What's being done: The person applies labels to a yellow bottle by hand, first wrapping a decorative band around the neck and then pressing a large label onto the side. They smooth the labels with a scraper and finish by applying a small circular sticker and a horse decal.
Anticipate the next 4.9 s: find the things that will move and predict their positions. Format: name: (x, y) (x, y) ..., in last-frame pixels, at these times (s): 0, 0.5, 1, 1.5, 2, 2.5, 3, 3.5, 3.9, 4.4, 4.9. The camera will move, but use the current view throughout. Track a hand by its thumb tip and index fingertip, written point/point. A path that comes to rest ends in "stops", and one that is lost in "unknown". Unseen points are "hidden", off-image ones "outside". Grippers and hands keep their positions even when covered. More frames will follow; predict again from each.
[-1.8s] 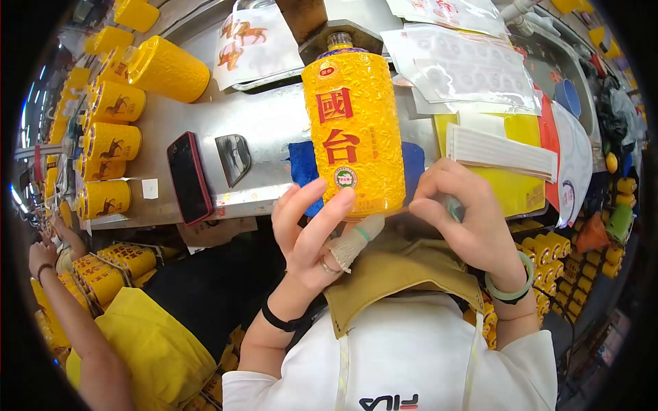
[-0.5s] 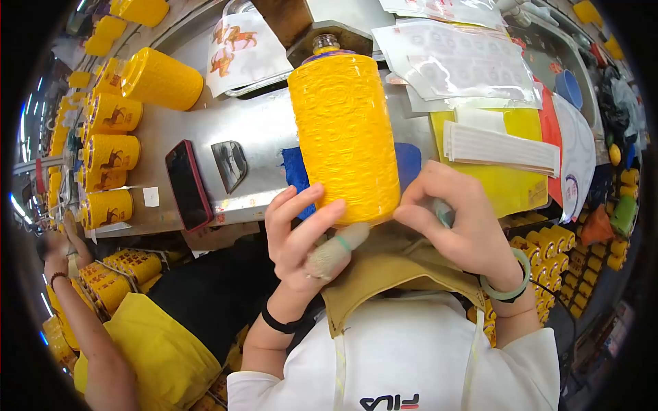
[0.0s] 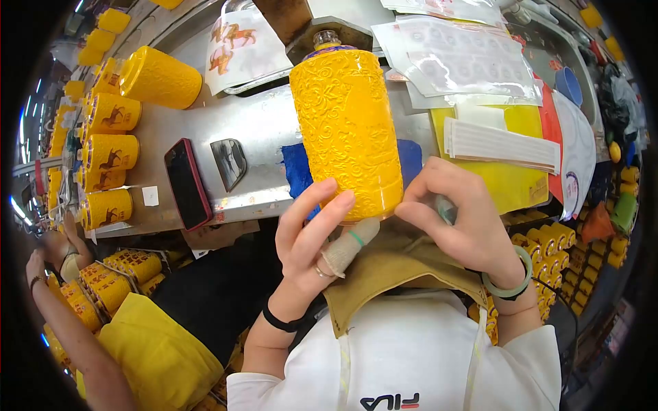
small green scraper: (445, 209) (444, 210) (440, 212) (430, 203) (432, 199) (434, 197) (450, 193) (474, 192) (500, 193) (497, 201) (519, 197)
left hand: (351, 221)/(365, 221) (349, 220)/(362, 217) (349, 219)/(360, 221) (350, 215)/(336, 207) (350, 215)/(342, 209) (350, 215)/(345, 216) (360, 220)/(369, 219) (359, 213)/(363, 206) (368, 212)/(350, 207) (367, 215)/(353, 214) (374, 224)/(374, 215)
right hand: (401, 211)/(413, 206) (402, 213)/(412, 207) (398, 214)/(411, 207) (385, 212)/(400, 186) (383, 214)/(399, 185) (385, 212)/(399, 184) (408, 189)/(411, 185) (437, 174)/(434, 180) (484, 151)/(472, 159) (483, 155)/(460, 162) (504, 153)/(477, 155)

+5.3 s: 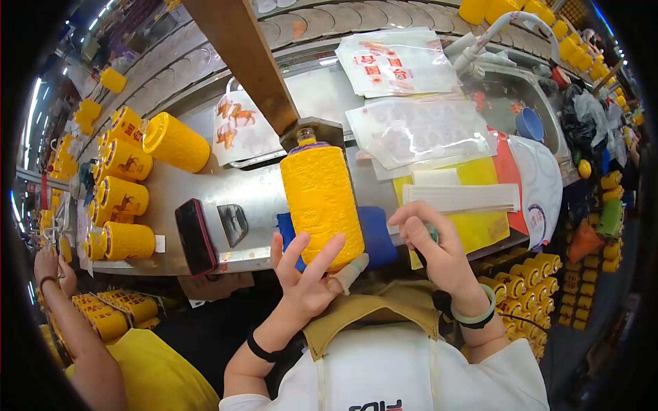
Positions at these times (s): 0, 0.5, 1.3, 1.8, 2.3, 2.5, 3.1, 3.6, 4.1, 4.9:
small green scraper: (429, 236) (454, 185) (273, 113) (290, 92) (311, 70) (320, 61) (342, 190) (372, 184) stops
horse decal: (242, 115) (242, 115) (240, 117) (293, 93) (295, 116) (297, 128) (307, 191) (323, 193) (324, 198) (324, 198)
left hand: (351, 264)/(350, 258) (352, 252)/(308, 202) (342, 251)/(315, 207) (342, 250)/(319, 209) (345, 251)/(304, 202) (345, 248)/(281, 192) (320, 229)/(276, 175) (296, 192)/(292, 166) (299, 198)/(286, 166) (302, 200)/(288, 164)
right hand: (405, 222)/(394, 227) (427, 183)/(424, 178) (275, 116)/(251, 114) (296, 82)/(294, 76) (298, 70)/(305, 64) (307, 69)/(310, 62) (328, 192)/(296, 173) (337, 187)/(345, 154) (336, 193)/(346, 156) (335, 194)/(345, 153)

